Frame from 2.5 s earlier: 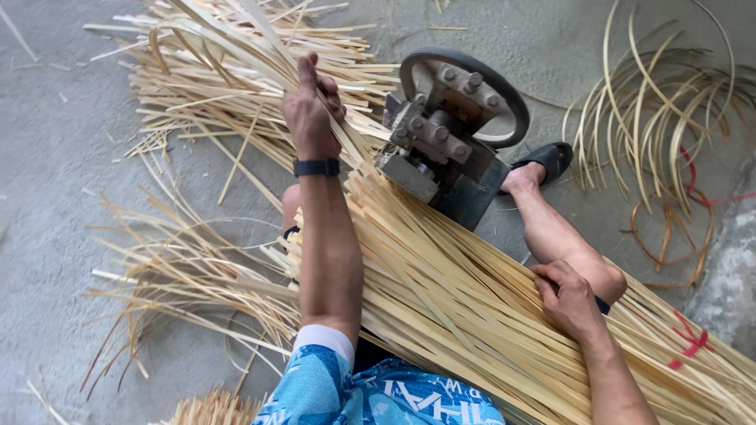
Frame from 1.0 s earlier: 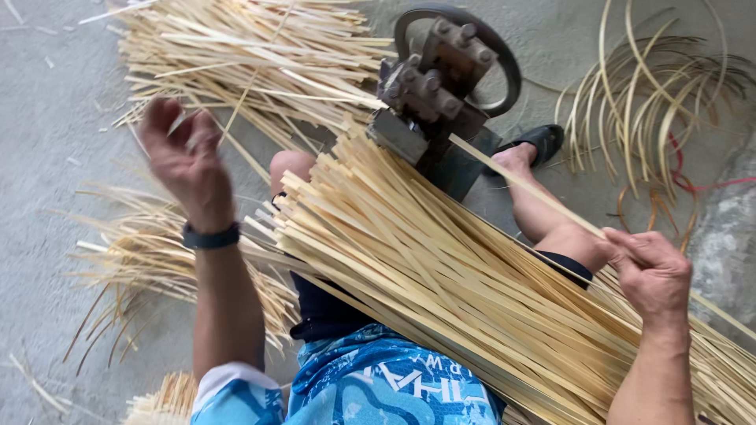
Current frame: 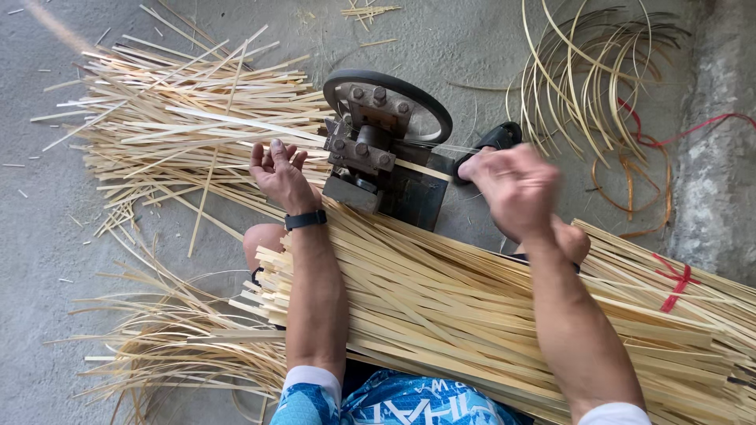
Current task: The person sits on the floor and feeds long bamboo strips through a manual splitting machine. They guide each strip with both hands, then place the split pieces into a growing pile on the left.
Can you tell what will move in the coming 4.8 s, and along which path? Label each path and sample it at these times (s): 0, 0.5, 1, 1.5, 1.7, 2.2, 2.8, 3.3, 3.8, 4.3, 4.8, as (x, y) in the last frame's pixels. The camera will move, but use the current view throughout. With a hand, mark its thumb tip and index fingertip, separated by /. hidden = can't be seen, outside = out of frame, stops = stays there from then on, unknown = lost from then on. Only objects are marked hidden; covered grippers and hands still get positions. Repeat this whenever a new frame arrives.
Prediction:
long bamboo strip: hidden hidden hidden (508, 258) (510, 255) (561, 224) (550, 219) (300, 138) hidden hidden hidden
long bamboo strip: hidden hidden hidden hidden hidden hidden hidden hidden (510, 238) (482, 198) (307, 138)
left hand: (274, 143)/(259, 142) (274, 135)/(253, 132) (268, 127)/(250, 125) (280, 131)/(270, 129) (281, 130)/(274, 128) (274, 122)/(275, 117) (279, 115)/(281, 114) (275, 128)/(266, 130) (274, 124)/(268, 125) (275, 118)/(274, 119) (272, 118)/(280, 120)
right hand: (496, 158)/(491, 164) (473, 248)/(469, 237) (473, 254)/(477, 251) (484, 259)/(486, 252) (488, 259)/(492, 252) (531, 218)/(538, 210) (483, 204)/(487, 192) (479, 242)/(482, 238) (506, 243)/(507, 236) (470, 208)/(470, 199) (502, 250)/(504, 248)

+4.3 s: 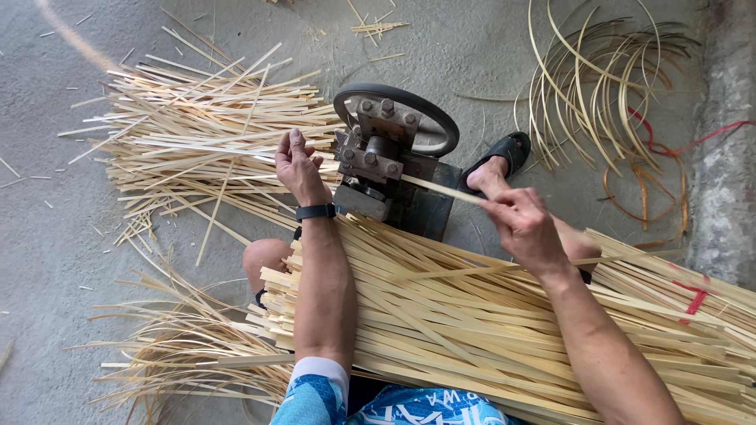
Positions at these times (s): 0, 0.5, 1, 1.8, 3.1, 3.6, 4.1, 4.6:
long bamboo strip: (502, 208) (324, 151) hidden hidden hidden hidden hidden hidden
long bamboo strip: hidden hidden (570, 221) (546, 222) hidden hidden hidden hidden
long bamboo strip: hidden hidden hidden hidden (521, 217) (568, 227) (336, 159) hidden
bunch of thin bamboo strips: hidden hidden hidden (272, 107) hidden (230, 92) (242, 114) (228, 99)
left hand: (294, 133)/(292, 134) (291, 133)/(299, 134) (291, 133)/(298, 134) (291, 132)/(303, 130) (271, 141)/(285, 136) (291, 128)/(294, 131) (277, 130)/(292, 133) (270, 132)/(288, 131)
right hand: (490, 218)/(490, 208) (524, 260)/(525, 257) (522, 211)/(528, 204) (502, 219)/(511, 210) (512, 219)/(515, 212) (489, 208)/(491, 200) (500, 255)/(511, 238) (515, 264)/(516, 252)

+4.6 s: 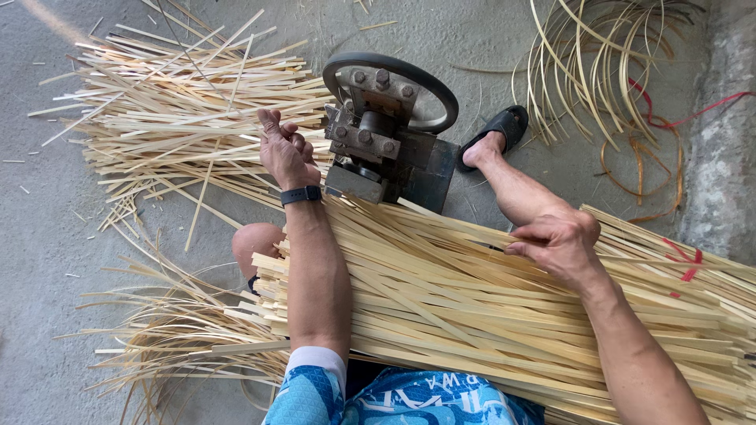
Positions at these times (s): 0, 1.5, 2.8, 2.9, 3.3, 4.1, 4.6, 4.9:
long bamboo strip: hidden (534, 250) (552, 211) (551, 207) (324, 136) hidden hidden hidden
long bamboo strip: hidden hidden hidden hidden hidden (560, 205) (499, 186) (297, 127)
bunch of thin bamboo strips: (213, 77) hidden (235, 83) (235, 83) (242, 95) stops
right hand: (512, 246)/(514, 234) (515, 264)/(512, 249) (467, 184)/(470, 180) (478, 188)/(481, 181) (517, 238)/(520, 227) (498, 194)/(497, 177) (505, 196)/(511, 178) (509, 229)/(509, 221)

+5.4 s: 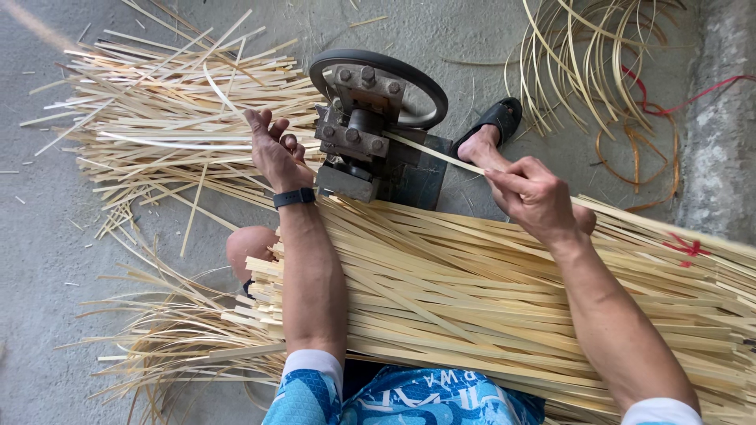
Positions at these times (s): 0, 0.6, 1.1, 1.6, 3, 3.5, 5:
long bamboo strip: (543, 192) (339, 129) hidden hidden hidden hidden hidden
long bamboo strip: hidden hidden (560, 215) (566, 195) hidden hidden hidden
long bamboo strip: hidden hidden hidden hidden (578, 190) (471, 178) hidden
bunch of thin bamboo strips: (222, 97) (239, 94) (232, 96) (232, 96) (184, 90) (222, 86) (213, 79)
left hand: (245, 115)/(268, 113) (261, 112)/(280, 110) (253, 117)/(273, 110) (256, 114)/(274, 110) (239, 130)/(250, 121) (251, 121)/(272, 111) (251, 120)/(269, 106)
right hand: (497, 183)/(490, 175) (509, 215)/(513, 199) (543, 220)/(538, 210) (588, 202)/(583, 195) (612, 193)/(616, 194) (546, 206)/(555, 194) (599, 209)/(604, 205)

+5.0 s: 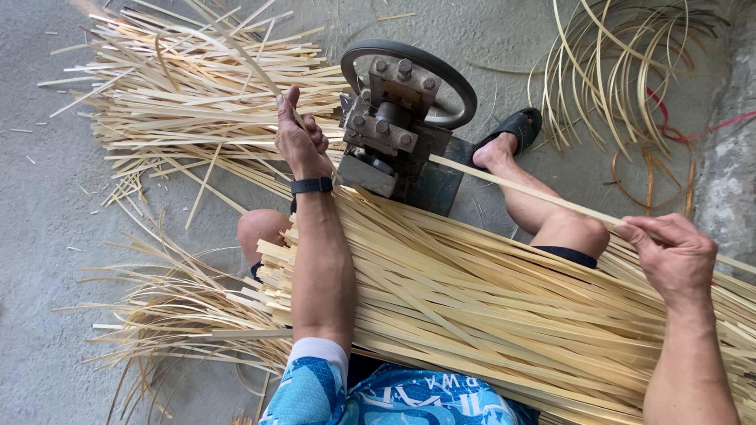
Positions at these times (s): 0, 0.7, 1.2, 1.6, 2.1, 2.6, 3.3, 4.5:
long bamboo strip: (602, 217) (416, 155) (171, 62) hidden hidden hidden hidden hidden
long bamboo strip: hidden hidden (548, 247) (533, 231) (607, 212) (422, 156) (167, 81) hidden
bunch of thin bamboo strips: (242, 53) (247, 46) (223, 47) (201, 78) (181, 75) (216, 53) (141, 85) (69, 146)
left hand: (276, 99)/(295, 87) (297, 95)/(311, 93) (285, 95)/(299, 91) (250, 108)/(264, 97) (263, 97)/(284, 94) (303, 94)/(307, 95) (236, 90)/(241, 83) (171, 187)/(213, 180)
right hand: (617, 226)/(623, 222) (544, 221)/(553, 209) (539, 241)/(539, 236) (534, 235)/(536, 226) (642, 225)/(650, 220) (572, 220)/(577, 211) (533, 244)/(536, 230) (497, 189)/(505, 187)

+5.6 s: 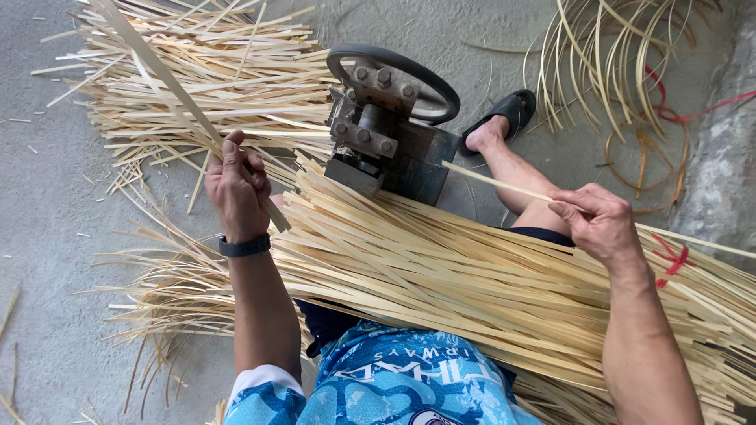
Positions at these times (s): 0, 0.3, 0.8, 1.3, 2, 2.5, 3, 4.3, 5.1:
bunch of thin bamboo strips: (171, 85) (205, 83) (210, 89) (214, 94) (204, 91) (215, 67) (124, 69) (139, 102) (173, 104)
long bamboo strip: (597, 214) (566, 202) (367, 130) hidden hidden hidden hidden hidden hidden
long bamboo strip: hidden hidden hidden hidden (519, 197) (391, 149) (219, 101) hidden hidden
long bamboo strip: hidden hidden hidden hidden hidden hidden hidden (563, 210) (243, 98)
left hand: (229, 144)/(243, 136) (261, 148)/(272, 147) (268, 148)/(275, 150) (269, 149)/(274, 149) (272, 129)/(279, 135) (291, 96)/(299, 97) outside/(76, 18) (192, 117)/(230, 119) (227, 124)/(256, 128)
right hand: (546, 203)/(548, 194) (471, 179)/(474, 171) (463, 223)/(467, 219) (501, 233)/(506, 225) (495, 199)/(500, 187) (497, 191)/(499, 181) (462, 155)/(456, 147) (586, 208)/(600, 215) (497, 214)/(496, 211)

